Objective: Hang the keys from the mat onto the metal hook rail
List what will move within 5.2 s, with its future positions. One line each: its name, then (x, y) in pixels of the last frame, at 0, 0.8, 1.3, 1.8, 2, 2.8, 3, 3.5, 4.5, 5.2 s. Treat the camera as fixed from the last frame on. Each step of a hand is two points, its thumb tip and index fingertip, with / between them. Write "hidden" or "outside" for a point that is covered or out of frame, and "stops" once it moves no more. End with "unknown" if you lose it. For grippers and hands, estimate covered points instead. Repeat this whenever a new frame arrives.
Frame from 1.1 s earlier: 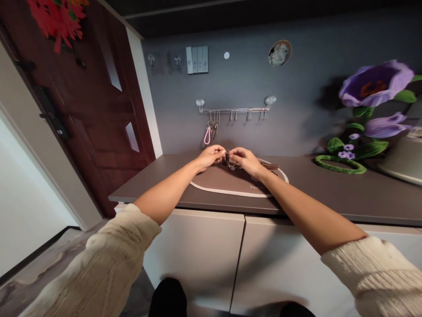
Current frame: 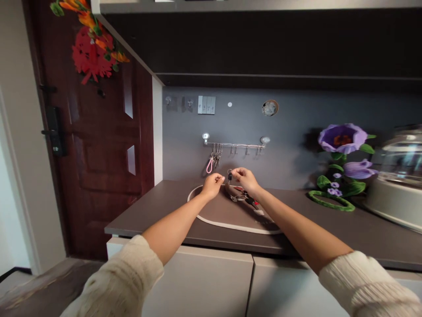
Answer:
small black-headed key on ring: (230, 177) (221, 156) (222, 158) stops
keys with long tan patterned tag: (235, 193) (235, 193) (235, 193) (235, 193) (235, 193) (231, 195) (230, 195) (229, 192) (230, 189) (231, 184)
left hand: (224, 178)/(224, 180) (218, 177)/(219, 181) (218, 177)/(219, 181) (220, 179)/(222, 182) (222, 182)/(224, 184) (227, 196)/(229, 197) (227, 192)/(229, 193) (229, 186)/(229, 186) (230, 177)/(228, 176) (225, 180)/(227, 183)
right hand: (231, 171)/(232, 173) (224, 150)/(223, 153) (225, 153)/(224, 155) (228, 155)/(227, 157) (229, 159)/(228, 162) (234, 190)/(233, 192) (234, 192)/(231, 191) (232, 190)/(230, 189) (233, 179)/(232, 179) (236, 171)/(236, 173)

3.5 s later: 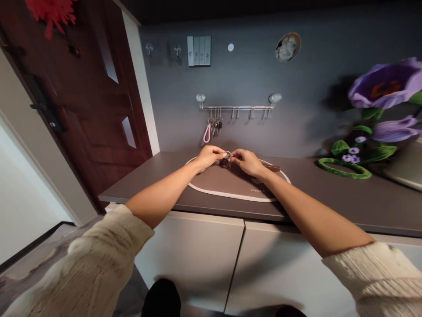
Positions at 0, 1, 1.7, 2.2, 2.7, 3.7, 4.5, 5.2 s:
keys with long tan patterned tag: (228, 160) (227, 157) (229, 152) (230, 129) (230, 130) hidden (229, 133) (229, 133)
left hand: (228, 155)/(228, 155) (228, 144)/(226, 144) (224, 149)/(226, 151) (221, 150)/(224, 154) (221, 150)/(224, 153) (221, 150)/(223, 154) (227, 155)/(230, 158) (261, 168)/(263, 169)
right hand: (232, 159)/(230, 158) (231, 146)/(230, 147) (237, 137)/(236, 140) (237, 115)/(236, 118) (237, 119)/(235, 121) unknown

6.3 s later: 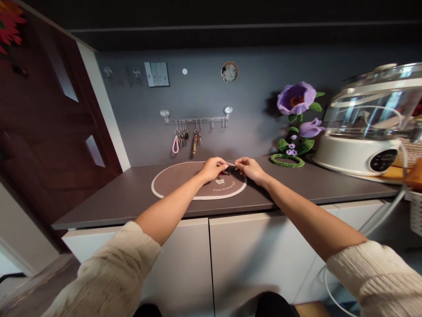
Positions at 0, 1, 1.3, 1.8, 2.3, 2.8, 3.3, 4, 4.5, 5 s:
single key with round black head: (232, 166) (228, 167) (221, 164) (209, 144) (202, 133) (202, 130) (201, 132) stops
left hand: (227, 166)/(227, 167) (227, 164)/(227, 164) (216, 158)/(217, 160) (197, 157)/(199, 159) (199, 158)/(200, 161) stops
right hand: (234, 164)/(235, 165) (230, 163)/(230, 164) (224, 159)/(225, 161) (209, 139)/(213, 141) (203, 128)/(206, 130) (205, 125)/(204, 127) (203, 129)/(203, 130) (205, 131)/(204, 131) stops

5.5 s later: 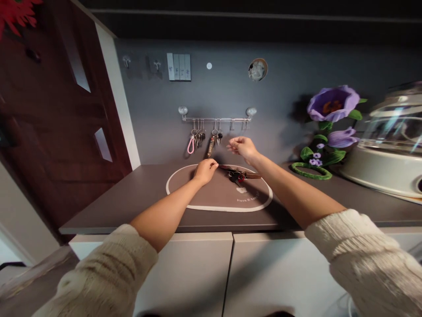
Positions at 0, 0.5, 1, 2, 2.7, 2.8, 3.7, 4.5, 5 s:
key with red cord loop: (240, 180) (240, 180) (240, 180) (241, 180) (245, 168) (245, 166) (246, 160) (238, 158) (239, 157)
left hand: (217, 165)/(219, 167) (220, 169)/(221, 170) (227, 167)/(229, 168) (228, 166)/(231, 167) (236, 165)/(237, 166) (239, 166)/(239, 167) (247, 169)/(246, 170) (238, 159)/(239, 159) (236, 159)/(238, 159)
right hand: (230, 142)/(230, 143) (240, 157)/(239, 157) (247, 163)/(248, 164) (243, 178)/(242, 180) (246, 157)/(247, 161) (247, 156)/(246, 160) (250, 151)/(249, 154) (242, 159)/(242, 160) (247, 156)/(245, 158)

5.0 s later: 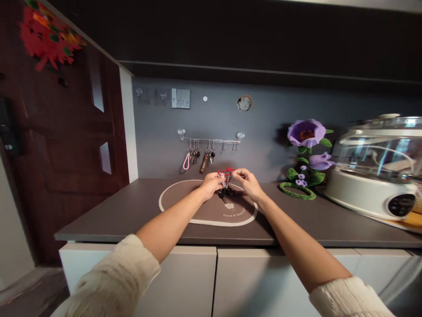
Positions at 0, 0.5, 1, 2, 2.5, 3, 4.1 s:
key with red cord loop: (226, 173) (229, 170) (225, 158) (220, 153) (220, 157) stops
left hand: (225, 176)/(227, 176) (228, 181)/(228, 180) (221, 174)/(221, 177) (215, 172)/(215, 177) (213, 172)/(213, 176) (211, 174)/(212, 177) (218, 187)/(220, 185)
right hand: (233, 173)/(233, 175) (234, 161)/(235, 164) (227, 150)/(227, 152) (226, 150)/(225, 147) (224, 151)/(223, 151) (223, 157)/(223, 158) (224, 189)/(223, 190)

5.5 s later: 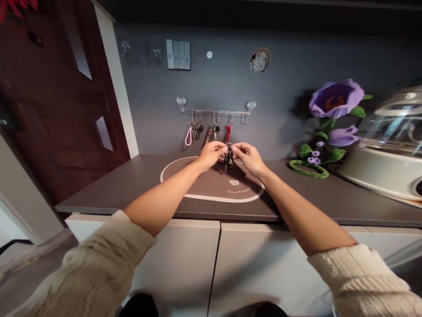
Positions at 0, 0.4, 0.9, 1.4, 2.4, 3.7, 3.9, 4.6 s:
key bunch with dark fob: (228, 158) (229, 156) (233, 152) (240, 141) (233, 135) (230, 139) stops
left hand: (227, 148)/(228, 149) (229, 146)/(228, 147) (230, 146)/(229, 146) (227, 151)/(228, 155) (222, 151)/(222, 154) (220, 150)/(220, 153) (220, 149)/(219, 152) (220, 157)/(220, 158)
right hand: (231, 147)/(231, 149) (233, 147)/(233, 148) (236, 143)/(237, 147) (244, 125)/(245, 130) (237, 120)/(238, 122) (236, 127)/(237, 129) (239, 126)/(239, 129) (231, 161)/(232, 160)

